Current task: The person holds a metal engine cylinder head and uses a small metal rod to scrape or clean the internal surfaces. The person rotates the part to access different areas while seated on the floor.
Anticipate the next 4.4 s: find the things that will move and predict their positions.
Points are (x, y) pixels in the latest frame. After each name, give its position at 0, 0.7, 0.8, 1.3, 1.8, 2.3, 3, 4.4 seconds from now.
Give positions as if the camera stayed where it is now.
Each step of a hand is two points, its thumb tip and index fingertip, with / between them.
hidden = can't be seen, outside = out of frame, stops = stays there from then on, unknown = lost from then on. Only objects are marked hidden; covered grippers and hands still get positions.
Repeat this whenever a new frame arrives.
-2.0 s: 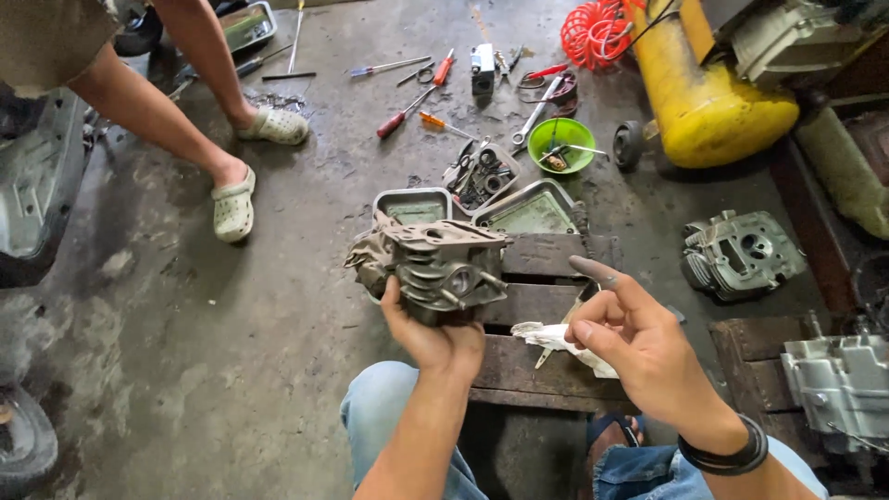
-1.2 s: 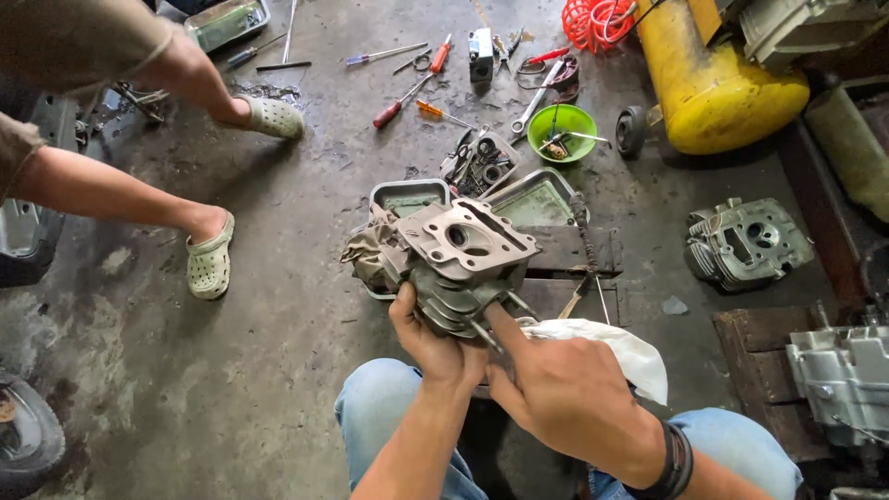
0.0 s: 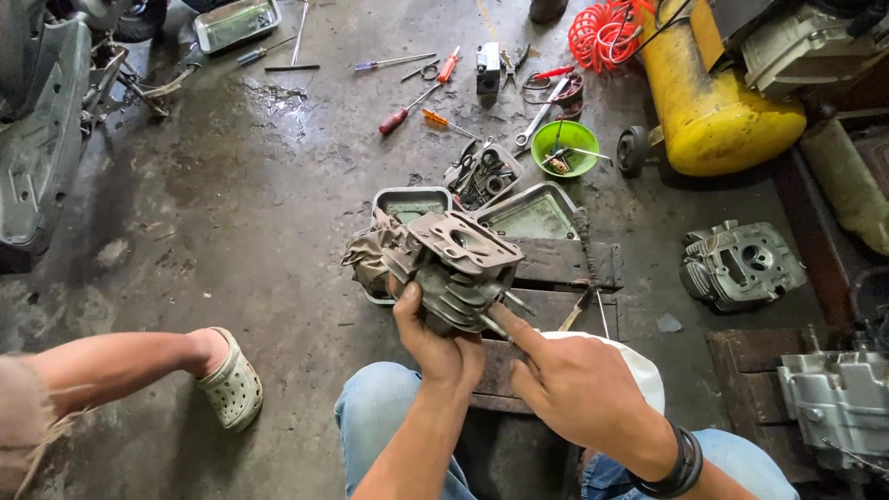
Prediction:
finned metal cylinder head with studs: (456, 269) (465, 275) (472, 275) (479, 274) (472, 277) stops
left hand: (413, 288)/(411, 254) (427, 285)/(411, 252) (433, 282)/(422, 253) (443, 277)/(434, 251) (445, 282)/(418, 257) (449, 280)/(413, 257) (447, 276)/(415, 253) (433, 286)/(415, 256)
right hand: (523, 366)/(493, 305) (518, 356)/(503, 302) (523, 352)/(503, 300) (529, 352)/(514, 292) (529, 332)/(510, 290) (531, 318)/(509, 291) (520, 352)/(513, 305) (523, 367)/(480, 303)

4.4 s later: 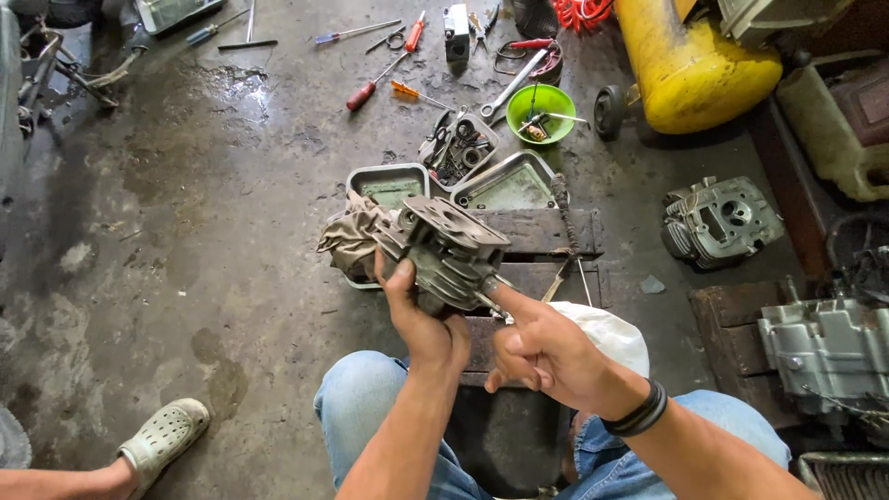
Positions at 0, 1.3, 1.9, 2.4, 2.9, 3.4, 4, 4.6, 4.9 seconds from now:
finned metal cylinder head with studs: (444, 256) (427, 251) (434, 251) (441, 256) (431, 255) (443, 255) (434, 260) (449, 263) (443, 260)
left hand: (406, 267)/(387, 237) (386, 267)/(376, 231) (390, 265)/(379, 230) (398, 265)/(380, 229) (389, 265)/(375, 231) (401, 261)/(392, 228) (391, 268)/(379, 237) (418, 269)/(393, 242) (415, 268)/(388, 242)
right hand: (503, 343)/(456, 281) (515, 302)/(449, 277) (526, 296)/(452, 277) (519, 300)/(456, 273) (507, 311)/(446, 278) (517, 309)/(452, 272) (499, 330)/(449, 303) (501, 330)/(487, 284) (497, 328)/(489, 287)

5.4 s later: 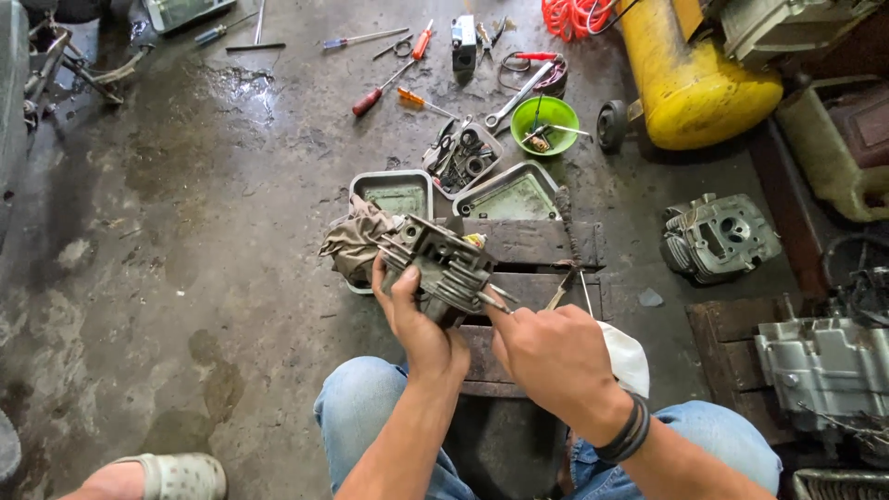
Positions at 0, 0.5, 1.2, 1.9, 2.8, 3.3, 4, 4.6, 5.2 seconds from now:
left hand: (411, 275)/(383, 252) (410, 275)/(379, 255) (418, 271)/(385, 249) (422, 270)/(394, 247) (410, 271)/(386, 246) (400, 275)/(377, 250) (392, 275)/(370, 250) (395, 275)/(376, 243) (402, 277)/(377, 245)
right hand: (501, 328)/(483, 286) (504, 330)/(493, 298) (504, 321)/(490, 284) (503, 365)/(489, 297) (488, 361)/(465, 287) (485, 361)/(464, 287) (483, 362)/(464, 329) (491, 366)/(457, 311) (499, 351)/(483, 290)

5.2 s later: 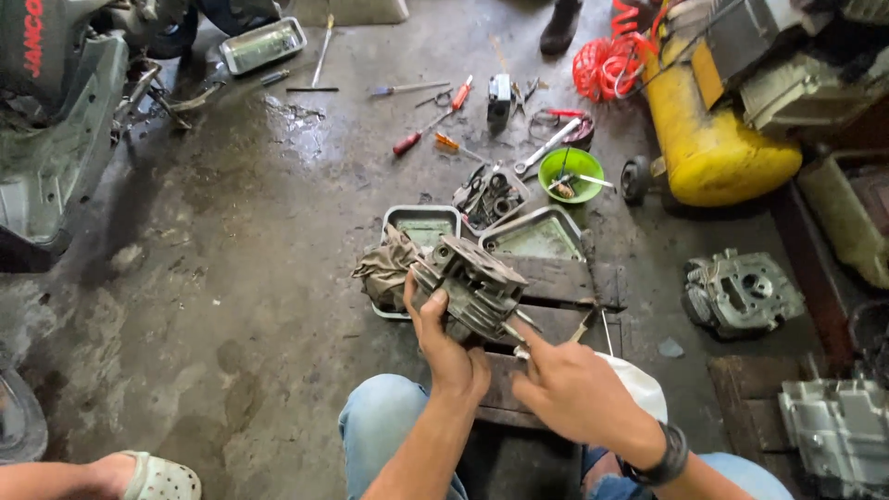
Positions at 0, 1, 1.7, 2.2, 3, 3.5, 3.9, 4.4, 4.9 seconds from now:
finned metal cylinder head with studs: (472, 289) (467, 294) (463, 289) (470, 290) (478, 293) (482, 293) (480, 291) (490, 293) (475, 291)
left hand: (438, 297)/(415, 268) (441, 296)/(412, 271) (444, 287)/(415, 271) (449, 289)/(424, 268) (455, 291)/(431, 267) (453, 293)/(433, 270) (446, 293)/(428, 271) (449, 294)/(433, 272) (441, 295)/(423, 274)
right hand: (521, 377)/(508, 319) (528, 358)/(508, 315) (524, 362)/(509, 319) (516, 381)/(490, 326) (519, 374)/(506, 322) (512, 381)/(493, 324) (534, 391)/(506, 354) (538, 389)/(492, 325) (521, 399)/(498, 314)

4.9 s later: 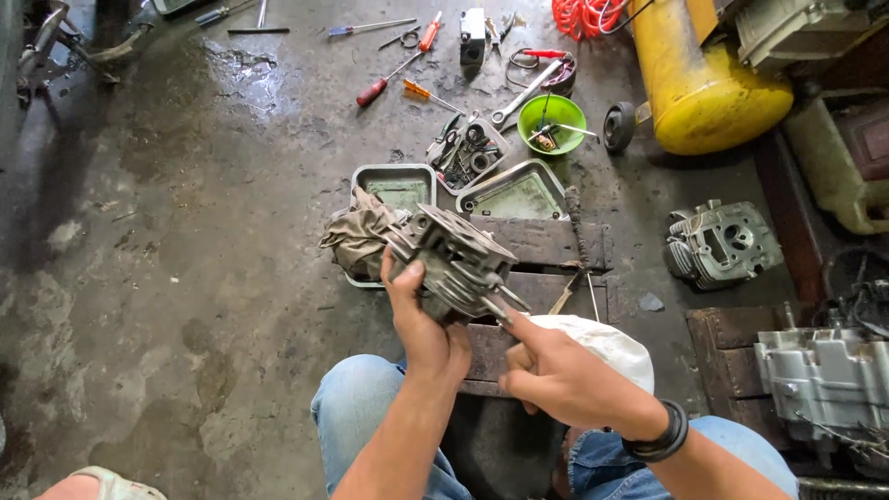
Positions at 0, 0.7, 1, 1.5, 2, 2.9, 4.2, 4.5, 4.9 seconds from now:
finned metal cylinder head with studs: (454, 262) (463, 267) (457, 266) (458, 265) (455, 262) (452, 260) (475, 282) (472, 282) (491, 277)
left hand: (415, 269)/(396, 245) (432, 268)/(409, 241) (429, 270)/(404, 242) (429, 270)/(404, 244) (422, 266)/(393, 239) (439, 259)/(400, 239) (508, 289)/(475, 236) (508, 327)/(477, 241) (527, 284)/(501, 228)
right hand: (506, 376)/(480, 285) (503, 349)/(495, 289) (492, 362)/(488, 304) (499, 347)/(486, 289) (503, 353)/(490, 295) (515, 318)/(490, 278) (512, 358)/(506, 315) (519, 362)/(503, 320) (530, 336)/(513, 303)

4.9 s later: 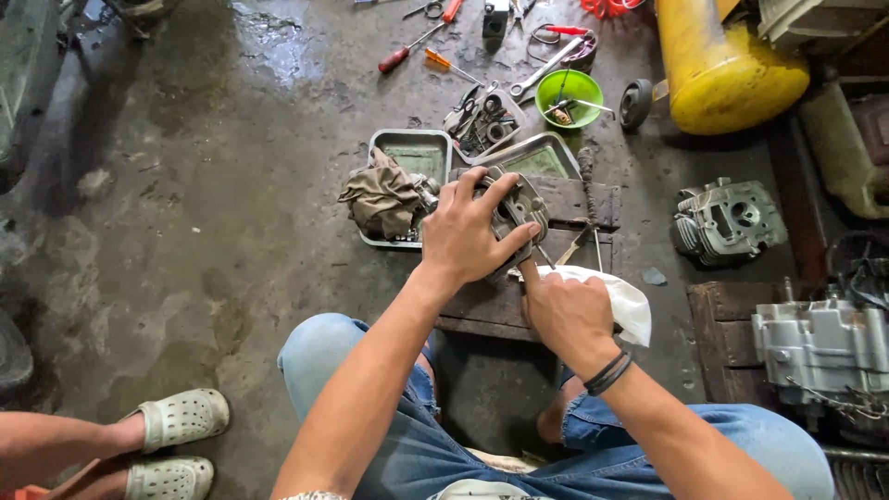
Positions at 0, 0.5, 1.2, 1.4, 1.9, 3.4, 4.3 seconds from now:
right hand: (535, 288)/(520, 257) (539, 293)/(530, 271) (537, 294)/(529, 271) (538, 304)/(528, 278) (532, 300)/(523, 273) (541, 296)/(534, 279) (545, 300)/(532, 275)

